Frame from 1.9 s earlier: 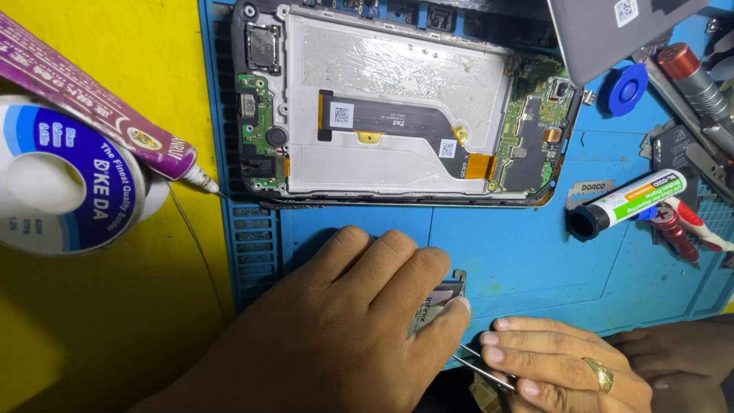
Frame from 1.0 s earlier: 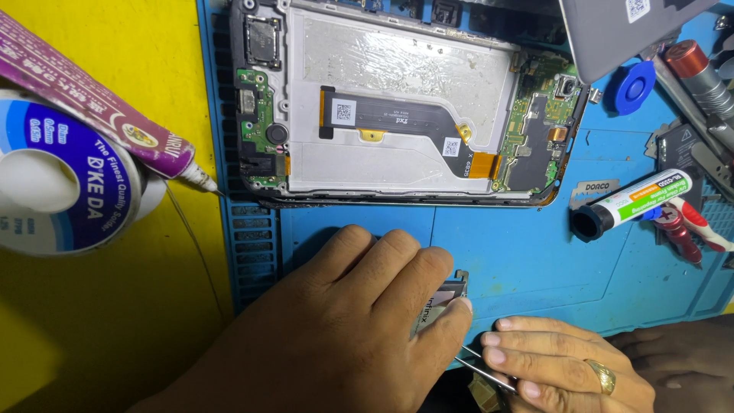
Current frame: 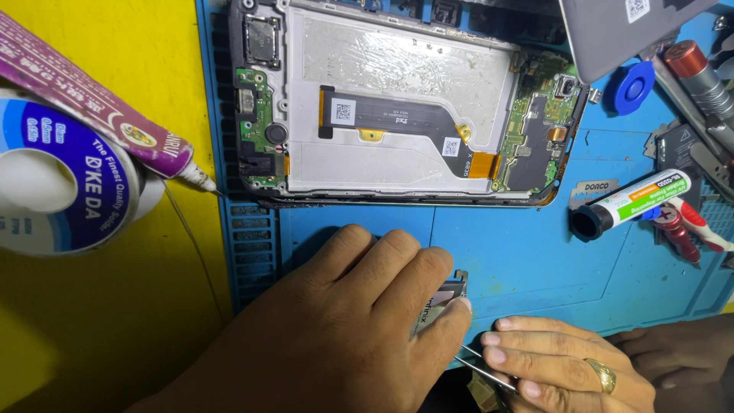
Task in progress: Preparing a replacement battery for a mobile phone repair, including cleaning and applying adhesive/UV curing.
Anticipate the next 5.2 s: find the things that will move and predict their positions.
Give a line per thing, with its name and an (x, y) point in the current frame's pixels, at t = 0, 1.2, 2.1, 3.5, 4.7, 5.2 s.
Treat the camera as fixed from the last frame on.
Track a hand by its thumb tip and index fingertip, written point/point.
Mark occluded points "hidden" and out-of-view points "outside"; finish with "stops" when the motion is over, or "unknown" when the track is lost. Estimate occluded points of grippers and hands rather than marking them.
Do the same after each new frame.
flat phone battery: (435, 307) (434, 308) (434, 309) (408, 323) (329, 290) (329, 290)
metal tweezers: (493, 373) (494, 374) (495, 376) (697, 378) outside outside
black syringe with green and white label: (631, 203) (631, 203) (631, 203) (631, 203) outside (653, 344)
left hand: (448, 314)/(422, 322) (458, 313)/(427, 320) (450, 303)/(421, 323) (408, 388)/(478, 313) outside (658, 359)/(701, 323)
right hand: (514, 395)/(519, 378) (508, 392)/(516, 382) (525, 411)/(518, 387) (626, 348)/(684, 359) outside outside

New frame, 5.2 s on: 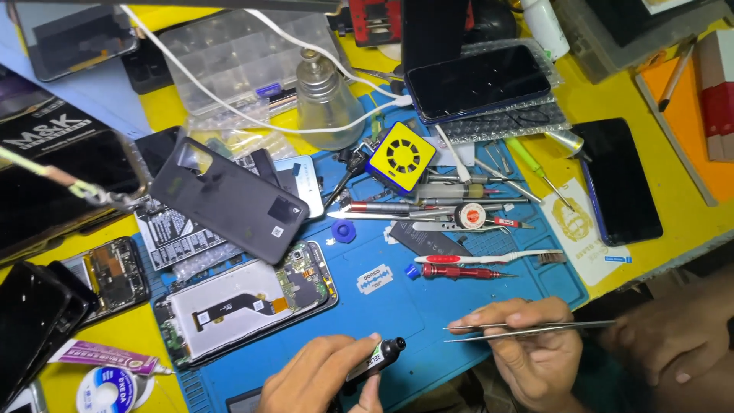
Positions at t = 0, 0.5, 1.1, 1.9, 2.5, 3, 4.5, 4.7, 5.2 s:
flat phone battery: (245, 404) (245, 404) (245, 404) (245, 404) (298, 409) (311, 408) (294, 408) stops
metal tweezers: (530, 329) (513, 328) (505, 337) (540, 340) (439, 399) outside outside (427, 407) (501, 395)
black syringe with green and white label: (374, 360) (390, 350) (388, 357) (373, 286) (369, 293) stops
left hand: (371, 368)/(381, 338) (382, 364)/(393, 333) (374, 368)/(390, 337) (393, 305)/(368, 258) outside/(274, 393) outside/(275, 394) (264, 401)/(273, 395) (268, 401)/(273, 397) outside/(268, 405)
right hand: (494, 335)/(513, 320) (482, 340)/(495, 322) (471, 343)/(488, 330) (509, 345)/(527, 332) (410, 408)/(413, 393) outside/(366, 408) outside/(392, 406) (430, 405)/(418, 394) (502, 403)/(503, 380)

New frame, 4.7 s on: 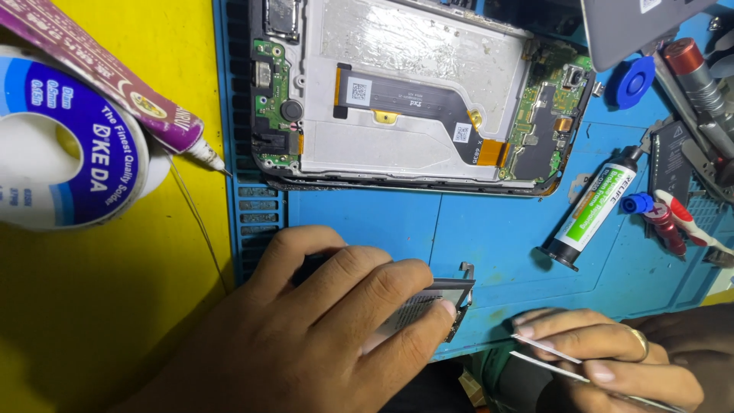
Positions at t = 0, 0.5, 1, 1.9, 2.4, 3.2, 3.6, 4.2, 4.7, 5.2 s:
flat phone battery: (411, 315) (427, 338) (431, 333) (424, 319) (424, 317) (426, 318) (426, 317) (425, 316) (423, 329) (396, 315)
metal tweezers: (591, 380) (670, 396) (569, 392) (557, 379) (556, 379) (557, 378) (556, 377) (560, 376) (679, 310) outside
left hand: (432, 314)/(442, 311) (433, 346)/(452, 329) (443, 343)/(461, 326) (437, 314)/(450, 316) (426, 305)/(449, 316) (444, 312)/(453, 315) (443, 311)/(452, 314) (443, 314)/(454, 313) (416, 370)/(448, 316) (389, 356)/(435, 274)
right hand: (574, 370)/(602, 368) (654, 399)/(693, 387) (527, 382)/(542, 377) (512, 376)/(528, 358) (513, 378)/(527, 361) (513, 372)/(524, 358) (514, 370)/(525, 357) (513, 367)/(527, 356) (636, 335)/(636, 288) outside

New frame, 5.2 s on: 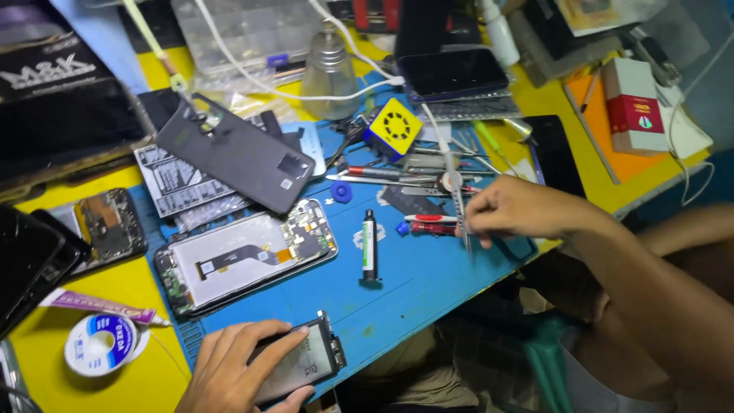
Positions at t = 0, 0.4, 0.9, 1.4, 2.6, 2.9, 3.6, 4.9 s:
flat phone battery: (294, 363) (297, 364) (287, 354) (309, 314) (308, 326) (306, 326) (295, 332) (293, 333)
metal tweezers: (458, 204) (432, 202) (425, 200) stops
blue and yellow UV curing lamp: (391, 127) (391, 127) (392, 132) (405, 119) (377, 274) (381, 282) (368, 286) (362, 285)
left hand: (309, 394)/(302, 328) (311, 396)/(307, 327) (304, 381)/(295, 302) (333, 353)/(317, 273) (335, 355)/(313, 279) (319, 360)/(310, 283) (323, 364)/(305, 286) (323, 363)/(299, 286)
right hand: (467, 227)/(480, 246) (443, 222)/(466, 242) (386, 162)/(387, 101) (395, 136)/(390, 87) (389, 307)/(356, 277) (397, 312)/(361, 282) (385, 317)/(349, 277) (383, 316)/(347, 277)

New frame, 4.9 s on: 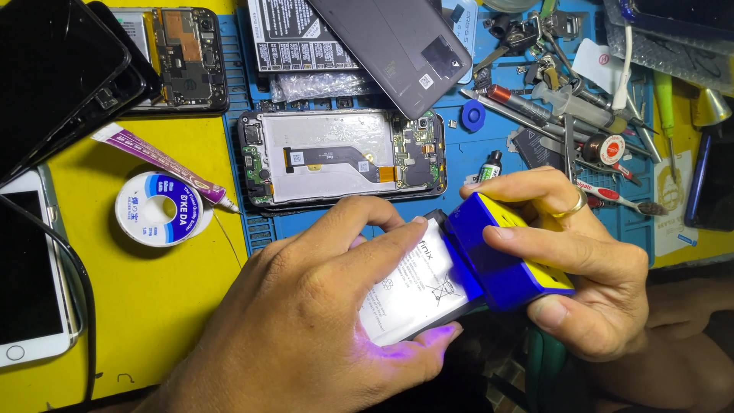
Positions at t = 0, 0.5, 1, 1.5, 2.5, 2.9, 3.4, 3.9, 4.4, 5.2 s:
flat phone battery: (413, 285) (411, 283) (411, 282) (410, 282) (409, 283) (412, 278) (433, 196) (556, 228) (533, 238) (537, 261)
blue and yellow UV curing lamp: (508, 250) (505, 250) (506, 250) (506, 251) (504, 252) (548, 223) (574, 94) stops
left hand: (444, 336)/(439, 228) (442, 333)/(436, 223) (438, 331)/(437, 220) (433, 333)/(434, 222) (437, 332)/(432, 225) (434, 328)/(431, 222) (474, 259)/(426, 113) (517, 209)/(539, 189) (482, 207)/(488, 187) (487, 219)/(496, 212)
right hand: (543, 306)/(494, 235) (538, 303)/(489, 236) (539, 305)/(489, 235) (537, 304)/(488, 237) (534, 306)/(488, 241) (592, 294)/(580, 200) (561, 127)/(601, 39) (556, 219)/(534, 207) (522, 234)/(509, 227) (521, 257)/(512, 251)

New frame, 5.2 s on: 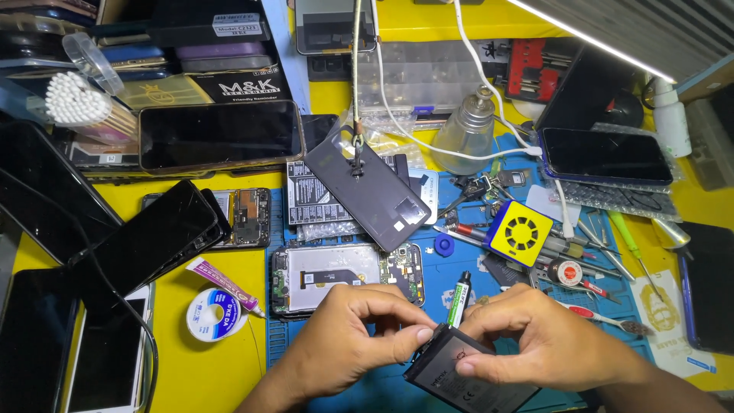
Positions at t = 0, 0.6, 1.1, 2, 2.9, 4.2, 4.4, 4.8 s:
flat phone battery: (470, 373) (467, 373) (471, 370) (473, 377) (467, 378) (482, 321) stops
left hand: (428, 335)/(437, 330) (427, 338)/(428, 333) (413, 345)/(424, 339) (423, 364)/(425, 351) (424, 354)/(428, 347) (426, 363)/(416, 355) (423, 360)/(416, 356) (417, 358)/(415, 355)
right hand: (457, 369)/(457, 363) (453, 368)/(450, 361) (457, 364)/(452, 356) (457, 370)/(458, 367) (459, 374)/(460, 370) (464, 344)/(452, 355) (453, 347)/(451, 357) (459, 345)/(449, 354)

